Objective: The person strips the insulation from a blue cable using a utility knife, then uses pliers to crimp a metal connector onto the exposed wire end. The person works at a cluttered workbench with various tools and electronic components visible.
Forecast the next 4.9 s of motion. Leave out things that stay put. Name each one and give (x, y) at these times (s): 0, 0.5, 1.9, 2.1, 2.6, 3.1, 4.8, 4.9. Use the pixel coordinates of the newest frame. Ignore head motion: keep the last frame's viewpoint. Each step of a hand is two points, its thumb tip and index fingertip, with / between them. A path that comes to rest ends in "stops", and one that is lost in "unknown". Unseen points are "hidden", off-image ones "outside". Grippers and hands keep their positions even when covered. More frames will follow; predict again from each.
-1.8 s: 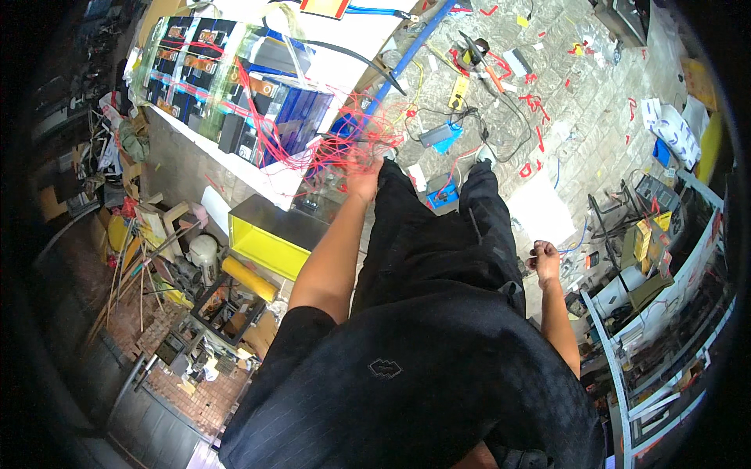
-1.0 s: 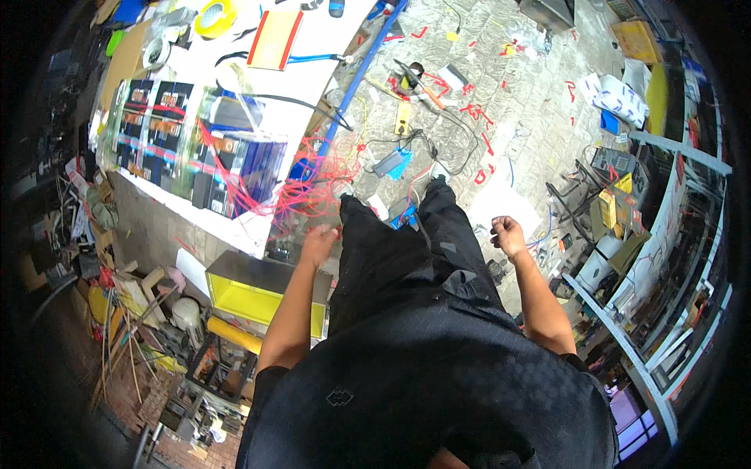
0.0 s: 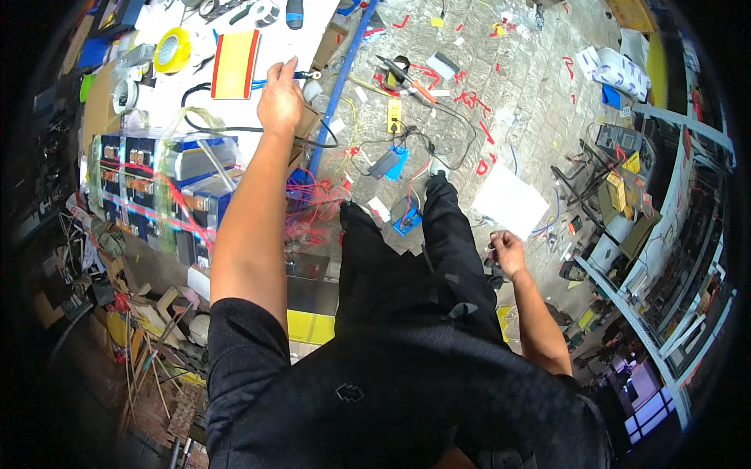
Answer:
soldering iron with orange handle: (407, 80) (407, 80) (406, 77) (405, 72) (464, 92) (352, 103) (322, 100) (323, 99)
blue cable with metal lug: (293, 76) (268, 73) (265, 75) (271, 76) stops
left hand: (295, 82)/(297, 64) (285, 69)/(289, 58) (270, 80)/(254, 70) (272, 84)/(260, 69) (274, 83)/(263, 72) (347, 172)/(345, 162) (337, 202)/(342, 195) (338, 203)/(343, 195)
right hand: (494, 236)/(492, 241) (504, 224)/(502, 229) (421, 100)/(428, 96) (418, 95)/(425, 97) (473, 147)/(476, 155) (393, 147)/(396, 163) (358, 130)/(380, 148) (357, 129)/(379, 147)

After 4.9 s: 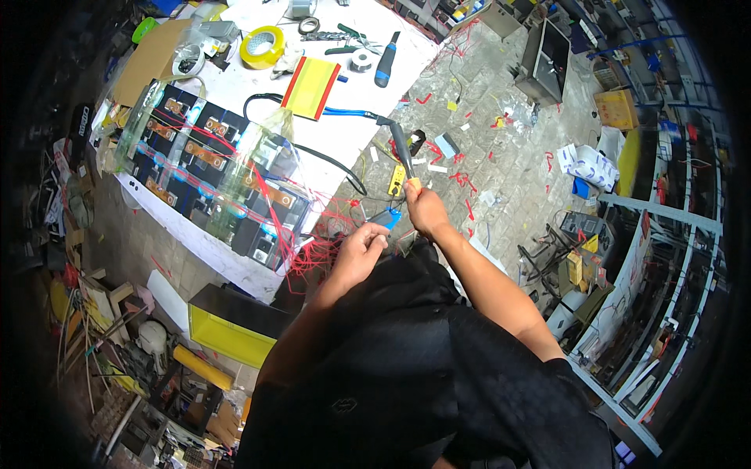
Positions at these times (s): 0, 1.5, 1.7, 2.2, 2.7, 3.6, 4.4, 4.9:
left hand: (382, 238)/(386, 233) (364, 253)/(366, 247) stops

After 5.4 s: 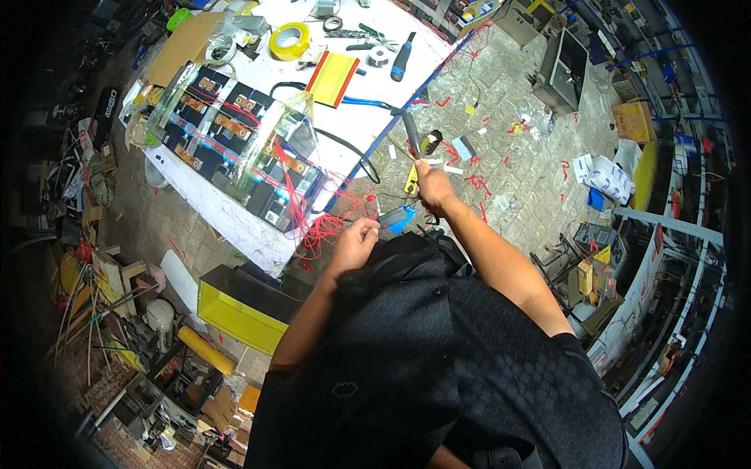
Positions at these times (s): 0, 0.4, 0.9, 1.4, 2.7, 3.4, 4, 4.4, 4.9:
left hand: (376, 231)/(377, 227) (375, 232)/(377, 227) (375, 232)/(377, 227) (375, 233)/(377, 228) (376, 233)/(377, 229) (378, 230)/(379, 225) (386, 85)/(363, 75) (389, 63)/(365, 52) (377, 50)/(368, 50)

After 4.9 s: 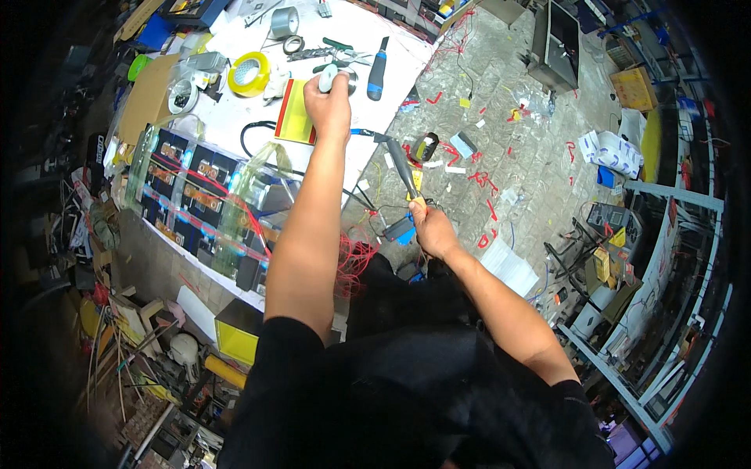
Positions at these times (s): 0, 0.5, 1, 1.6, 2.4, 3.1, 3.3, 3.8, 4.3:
white spool of solder wire: (330, 79) (337, 192) (341, 173) (343, 170) (344, 166) (343, 172) (343, 169) (345, 165) (343, 162)
left hand: (342, 74)/(333, 73) (361, 184)/(334, 178) (364, 168)/(341, 164) (365, 164)/(343, 161) (366, 160)/(351, 157) (365, 166)/(343, 163) (366, 162)/(343, 160) (368, 158)/(346, 155) (366, 155)/(345, 153)

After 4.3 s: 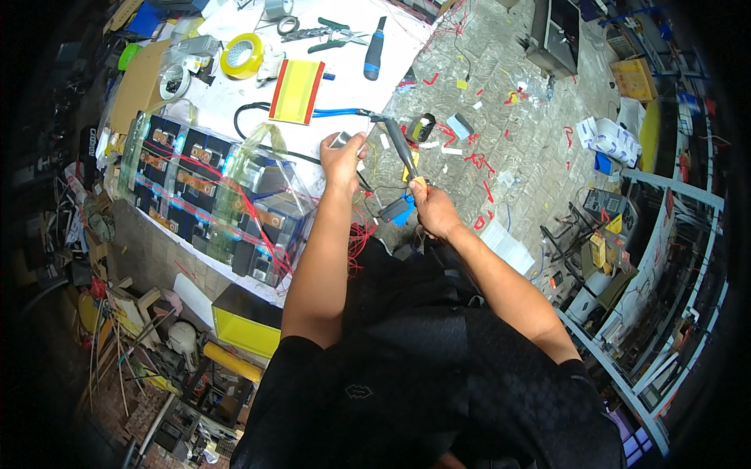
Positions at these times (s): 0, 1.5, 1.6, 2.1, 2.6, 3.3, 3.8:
left hand: (364, 134)/(342, 133) (368, 143)/(346, 135) (367, 141)/(345, 133) (368, 139)/(347, 133) (368, 136)/(346, 129) (353, 146)/(328, 141) (361, 150)/(338, 145)

